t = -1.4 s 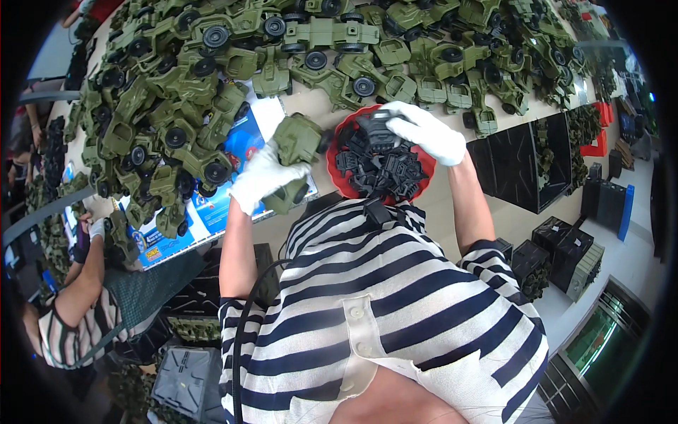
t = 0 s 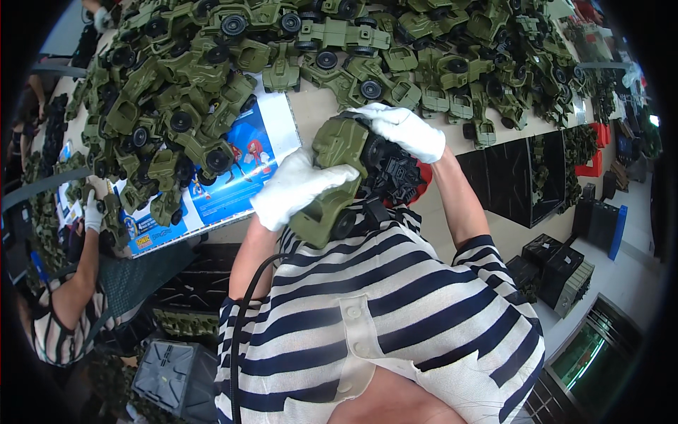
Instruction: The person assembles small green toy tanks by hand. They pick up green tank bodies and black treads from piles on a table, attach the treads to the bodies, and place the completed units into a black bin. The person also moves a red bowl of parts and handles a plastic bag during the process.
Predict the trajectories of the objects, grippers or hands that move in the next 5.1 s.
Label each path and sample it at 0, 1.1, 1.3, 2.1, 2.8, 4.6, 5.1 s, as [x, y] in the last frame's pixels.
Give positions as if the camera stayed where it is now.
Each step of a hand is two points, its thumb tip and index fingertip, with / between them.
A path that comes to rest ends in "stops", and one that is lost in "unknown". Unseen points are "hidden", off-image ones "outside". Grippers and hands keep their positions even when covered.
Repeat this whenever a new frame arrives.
green toy vehicle: [332, 180] [405, 95] hidden hidden hidden hidden hidden
green toy vehicle: hidden hidden hidden [334, 127] [311, 175] [353, 180] [350, 186]
small black plastic part: hidden hidden hidden hidden [415, 134] [360, 121] [353, 130]
left hand: [350, 170]/[341, 154] [313, 98]/[289, 74] [246, 44]/[216, 13] [325, 175]/[323, 147] [319, 177]/[317, 144] [364, 184]/[345, 108] [351, 157]/[345, 121]
right hand: [370, 123]/[351, 111] [433, 42]/[429, 32] unknown

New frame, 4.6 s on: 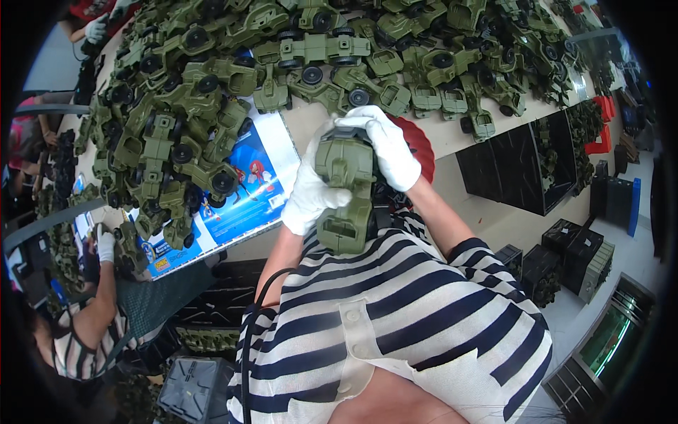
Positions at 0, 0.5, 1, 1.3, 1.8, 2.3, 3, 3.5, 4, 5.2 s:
green toy vehicle: [345, 191] [341, 197] [401, 25] hidden hidden hidden hidden hidden hidden hidden
green toy vehicle: hidden hidden hidden hidden [219, 135] [277, 166] [292, 165] [320, 194] [330, 195] [340, 192]
small black plastic part: hidden hidden hidden hidden hidden hidden [369, 119] [349, 137] [346, 129] [330, 139]
left hand: [354, 194]/[331, 122] [337, 169]/[330, 134] [258, 112]/[239, 107] [216, 105]/[187, 92] [268, 163]/[266, 136] [315, 142]/[275, 142] [306, 173]/[285, 128] [330, 199]/[313, 146] [337, 185]/[329, 143] [331, 170]/[319, 131]
right hand: [363, 126]/[340, 122] [337, 180]/[343, 133] outside outside [384, 108]/[381, 101] [399, 133]/[403, 127] [373, 117]/[368, 107] [362, 156]/[339, 128] [363, 130]/[339, 122] [340, 165]/[330, 128]

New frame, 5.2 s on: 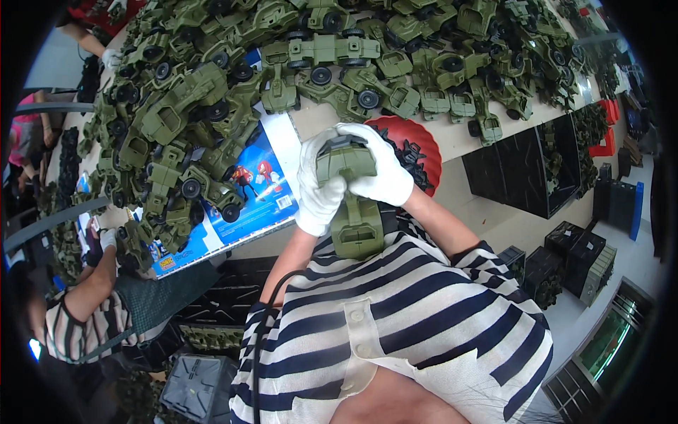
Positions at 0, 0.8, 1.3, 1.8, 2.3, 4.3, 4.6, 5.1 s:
green toy vehicle: [182, 103] [184, 100] [208, 102] [341, 191] [348, 192] hidden hidden hidden
green toy vehicle: hidden hidden hidden hidden hidden [235, 100] [240, 120] [289, 177]
small black plastic part: hidden hidden hidden [396, 122] [369, 133] hidden hidden hidden
left hand: [342, 174]/[329, 134] [196, 110]/[175, 72] [225, 118]/[201, 85] [352, 192]/[347, 156] [369, 189]/[357, 161] [253, 116]/[218, 94] [229, 144]/[207, 139] [295, 133]/[284, 120]

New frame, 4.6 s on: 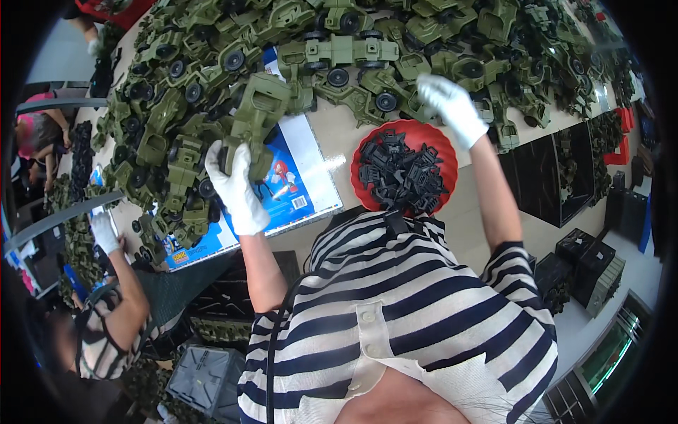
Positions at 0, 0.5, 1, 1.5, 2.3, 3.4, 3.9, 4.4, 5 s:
green toy vehicle: [255, 122] [304, 178] [320, 166] [345, 194] [356, 201] [368, 206] hidden hidden hidden
green toy vehicle: [299, 90] [299, 90] [299, 90] [299, 90] [299, 90] [299, 90] [291, 76] [290, 124] [317, 166]
small black plastic part: hidden hidden [389, 131] [373, 139] [377, 139] [358, 155] hidden hidden hidden
left hand: [244, 147]/[222, 141] [311, 134]/[299, 120] [336, 174]/[305, 133] [361, 192]/[344, 142] [372, 195]/[358, 144] [350, 166]/[348, 148] [305, 85]/[272, 75] [309, 121]/[279, 117] [313, 194]/[342, 143]
right hand: [422, 89]/[419, 81] [397, 137]/[407, 128] [393, 127]/[400, 129] [388, 146]/[372, 124] [394, 146]/[376, 134] [363, 167]/[361, 146] unknown

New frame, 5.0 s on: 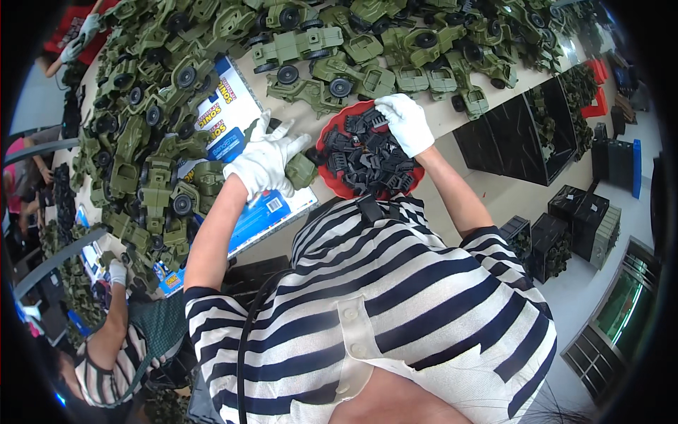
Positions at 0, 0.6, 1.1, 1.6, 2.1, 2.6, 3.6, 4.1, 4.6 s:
green toy vehicle: [284, 164] [277, 155] [329, 183] [329, 185] [326, 195] [330, 186] [360, 98] hidden hidden
small black plastic part: [373, 117] [381, 107] [349, 128] [352, 112] [343, 117] [338, 114] hidden hidden hidden
left hand: [285, 193]/[306, 137] [278, 160]/[273, 117] [344, 195]/[338, 147] [348, 188]/[341, 148] [348, 176]/[343, 163] [351, 167]/[334, 145] [279, 110]/[263, 105] [301, 91]/[273, 75] [295, 100]/[296, 86]
right hand: [381, 108]/[380, 105] [397, 101]/[398, 93] [362, 128]/[351, 110] [362, 119]/[346, 103] [364, 121]/[342, 113] [361, 111]/[336, 110] [366, 29]/[365, 20] [395, 79]/[391, 79] [385, 128]/[391, 119]

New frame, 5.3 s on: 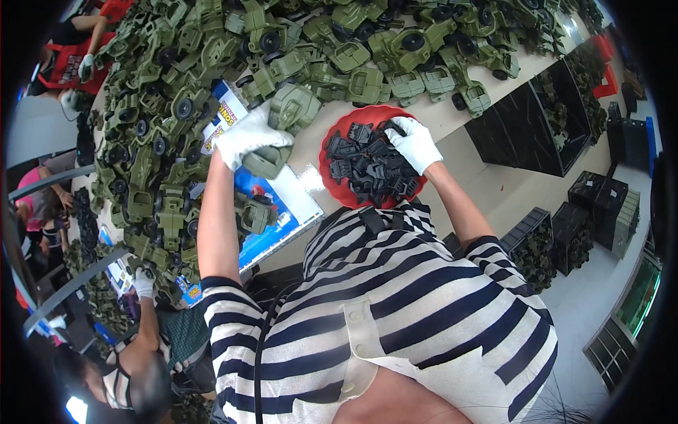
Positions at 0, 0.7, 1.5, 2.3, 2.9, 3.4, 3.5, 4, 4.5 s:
green toy vehicle: [281, 129] [323, 197] [324, 197] [339, 196] [343, 141] hidden hidden hidden hidden
green toy vehicle: hidden hidden hidden [216, 133] [216, 133] [216, 133] [216, 133] [218, 130] [260, 158]
small black plastic part: [390, 128] [347, 134] [341, 129] [321, 138] hidden hidden hidden hidden hidden
left hand: [294, 141]/[292, 111] [334, 197]/[330, 160] [332, 193]/[330, 156] [328, 179]/[297, 128] [281, 141]/[282, 126] [299, 129]/[303, 128] [308, 130]/[310, 130] [217, 133]/[216, 125] [252, 160]/[262, 167]
right hand: [390, 131]/[393, 120] [359, 137]/[343, 127] [358, 135]/[341, 121] [336, 130]/[317, 131] [339, 76]/[337, 69] [361, 63]/[361, 27] [363, 106]/[356, 60] [360, 100]/[349, 54] [383, 118]/[387, 110]

